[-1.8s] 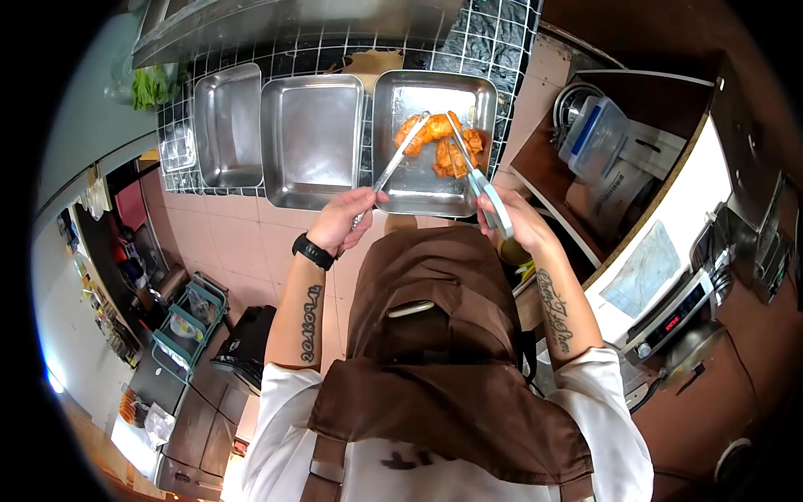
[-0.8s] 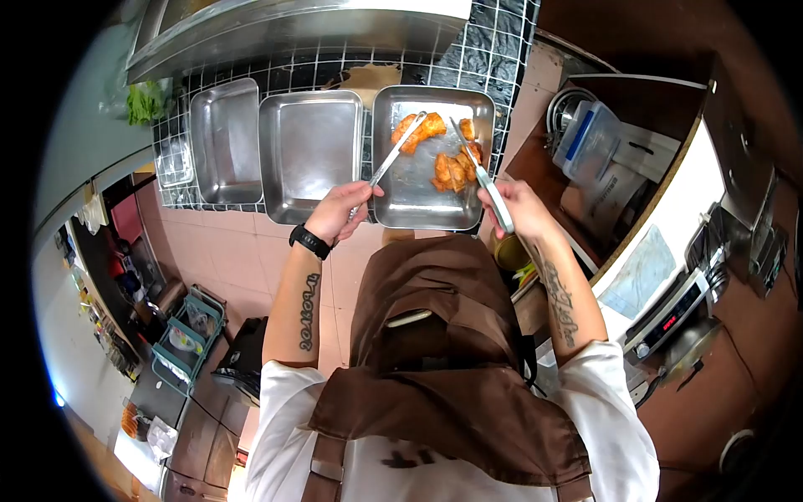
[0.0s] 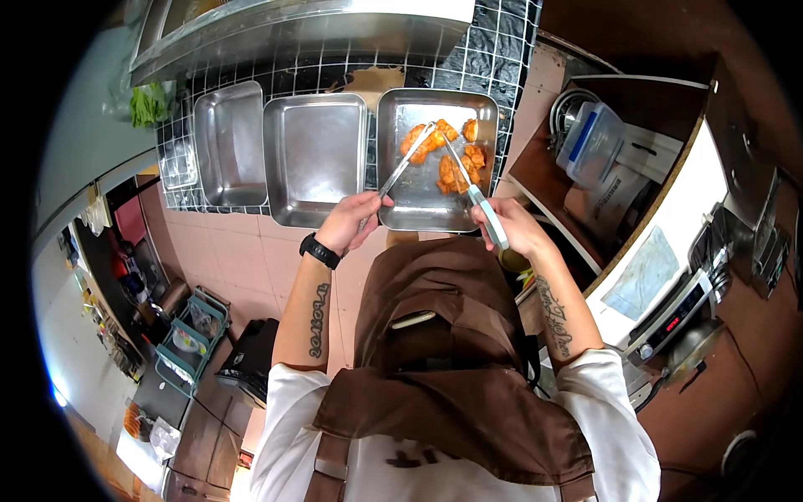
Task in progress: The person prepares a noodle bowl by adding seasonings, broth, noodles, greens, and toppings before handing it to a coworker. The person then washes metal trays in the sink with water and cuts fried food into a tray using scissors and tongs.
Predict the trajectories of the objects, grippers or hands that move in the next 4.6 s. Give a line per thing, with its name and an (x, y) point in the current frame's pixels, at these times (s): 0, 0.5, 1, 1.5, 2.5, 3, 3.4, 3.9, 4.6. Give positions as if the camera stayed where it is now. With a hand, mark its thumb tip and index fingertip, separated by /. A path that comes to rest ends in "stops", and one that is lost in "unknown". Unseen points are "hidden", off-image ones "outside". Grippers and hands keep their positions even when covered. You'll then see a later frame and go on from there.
metal tongs: (400, 169) (398, 172) (380, 205) (396, 185) (393, 176) (388, 169) (382, 172) (380, 186) (383, 183)
scissors with light blue handles: (476, 193) (485, 185) (454, 198) (466, 192) (472, 183) (468, 169) (475, 207) (459, 203) (469, 200)
large fried chicken piece: (425, 139) (412, 136) (415, 139) (425, 138) (430, 145) (427, 146) (419, 141) (415, 143) (401, 119)
left hand: (378, 195)/(390, 206) (378, 197)/(394, 206) (364, 235)/(379, 238) (387, 215)/(391, 216) (361, 205)/(372, 214) (355, 194)/(363, 202) (350, 199)/(361, 208) (352, 215)/(371, 224) (383, 216)/(382, 218)
right hand: (470, 206)/(481, 226) (478, 199)/(489, 218) (448, 215)/(467, 235) (458, 203)/(473, 228) (470, 198)/(477, 216) (465, 182)/(481, 202) (471, 227)/(480, 230) (455, 219)/(468, 233) (464, 223)/(485, 224)

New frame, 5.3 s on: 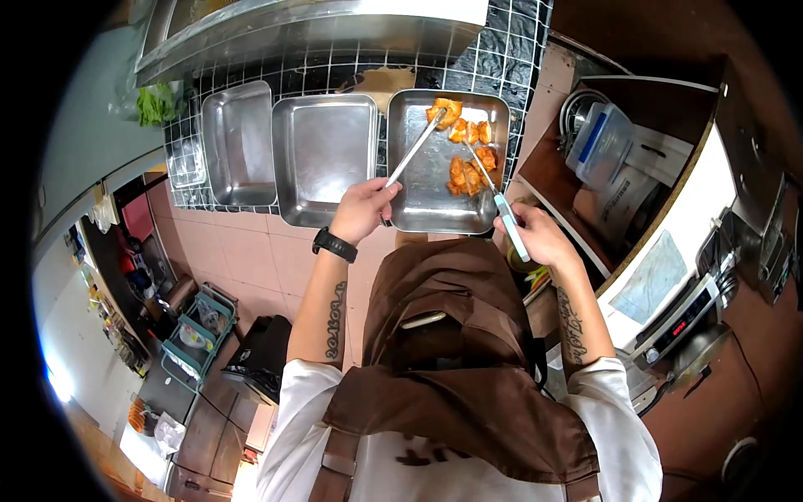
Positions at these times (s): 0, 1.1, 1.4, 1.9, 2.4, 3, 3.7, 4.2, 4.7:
metal tongs: (406, 159) (395, 164) (399, 170) (393, 161) (393, 166) (390, 165) (397, 166) (389, 180) (396, 164)
scissors with light blue handles: (501, 202) (476, 167) (484, 188) (472, 164) (473, 169) (488, 204) (484, 196) (490, 191) (488, 190)
large fried chicken piece: (443, 113) (437, 141) (443, 146) (437, 137) (435, 140) (430, 135) (439, 121) (419, 116) (425, 113)
left hand: (395, 187)/(400, 189) (357, 187)/(364, 200) (363, 192)/(370, 203) (359, 184)/(366, 195) (360, 190)/(366, 201) (357, 191)/(366, 202) (367, 206)/(379, 208) (381, 216)/(379, 218) (384, 196)/(392, 201)
right hand: (494, 223)/(508, 227) (475, 183)/(489, 202) (482, 204)/(492, 222) (468, 177)/(484, 200) (471, 176)/(488, 205) (484, 221)/(497, 229) (478, 211)/(494, 228) (483, 212)/(502, 220) (482, 208)/(501, 221)

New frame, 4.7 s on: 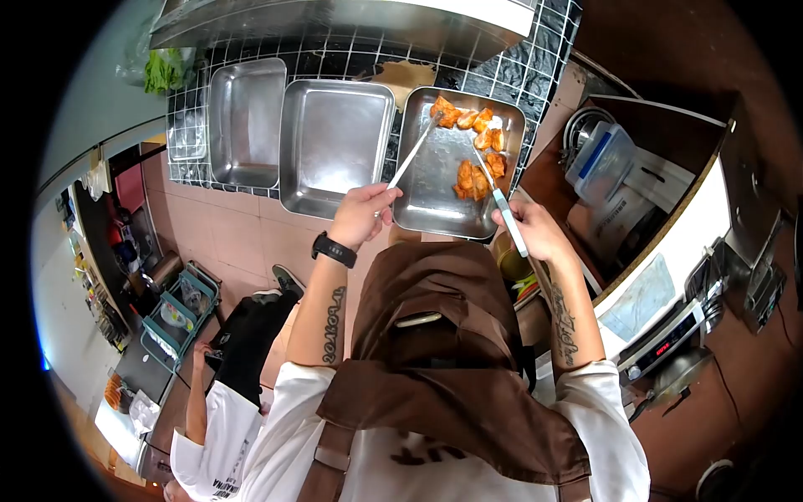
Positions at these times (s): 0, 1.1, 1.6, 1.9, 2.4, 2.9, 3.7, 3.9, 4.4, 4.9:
metal tongs: (408, 161) (387, 168) (384, 163) (386, 176) (310, 205) (303, 199) (291, 187) (291, 187) (291, 187) (376, 319)
scissors with light blue handles: (498, 197) (491, 192) (483, 169) (506, 199) (370, 140) (349, 128) (359, 127) stops
steel tray of fried chicken: (459, 162) (459, 162) (459, 162) (459, 162) (459, 162) (459, 162) (465, 171) (465, 203) (253, 290) (252, 261)
large fried chicken piece: (444, 113) (442, 138) (437, 144) (438, 157) hidden hidden (467, 212) stops
left hand: (392, 191)/(400, 197) (358, 189)/(363, 200) (356, 179)/(359, 190) (371, 196)/(367, 205) (326, 226)/(307, 201) (324, 242)/(313, 226) (412, 236)/(409, 212) (402, 271)/(402, 248) (265, 354)/(255, 338) (247, 334)/(236, 319)
right hand: (490, 215)/(506, 229) (490, 210)/(506, 223) (480, 184)/(503, 202) (500, 214)/(510, 232) (382, 150)/(386, 124) (383, 140)/(380, 116) (551, 247)/(551, 230) (583, 217)/(579, 205) (308, 217)/(302, 189) (458, 347)/(445, 289)

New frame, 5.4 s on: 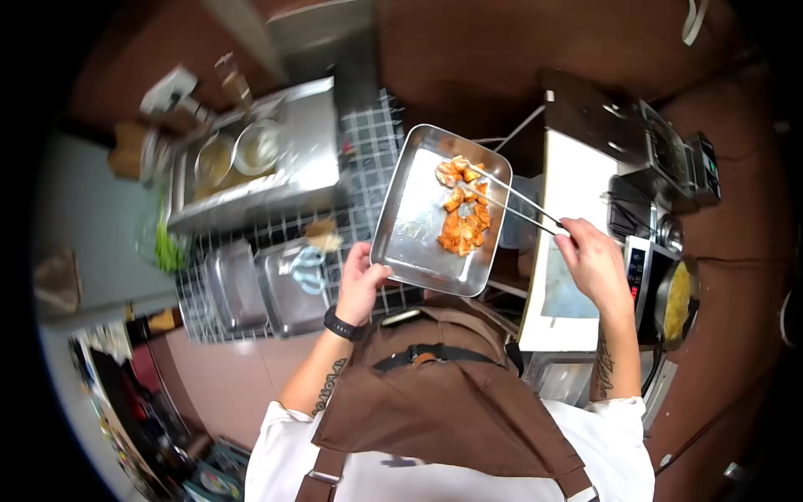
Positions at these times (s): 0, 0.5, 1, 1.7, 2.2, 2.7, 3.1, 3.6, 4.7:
metal tongs: (517, 205) (641, 146) (687, 158) (674, 154) (668, 156) (693, 158) (677, 159) (690, 164) (686, 155)
steel tray of fried chicken: (442, 210) (583, 156) (604, 147) (612, 147) stops
large fried chicken piece: (453, 198) (453, 198) (453, 198) (618, 143) (615, 150) hidden hidden hidden hidden
small fried chicken chunk: (447, 174) (593, 119) (670, 146) hidden hidden hidden hidden hidden hidden
small fried chicken chunk: hidden hidden hidden hidden hidden (652, 142) (652, 142) (674, 145) hidden
left hand: (385, 268)/(379, 252) (552, 165)/(550, 154) (584, 149)/(581, 143) (595, 145)/(592, 140) stops
right hand: (560, 239)/(565, 225) (650, 185)/(649, 186) (693, 183)/(694, 190) (680, 184)/(679, 185) (672, 184)/(671, 186) (696, 182)/(694, 185) (682, 182)/(683, 185) (695, 187)/(695, 191) (689, 181)/(690, 181)

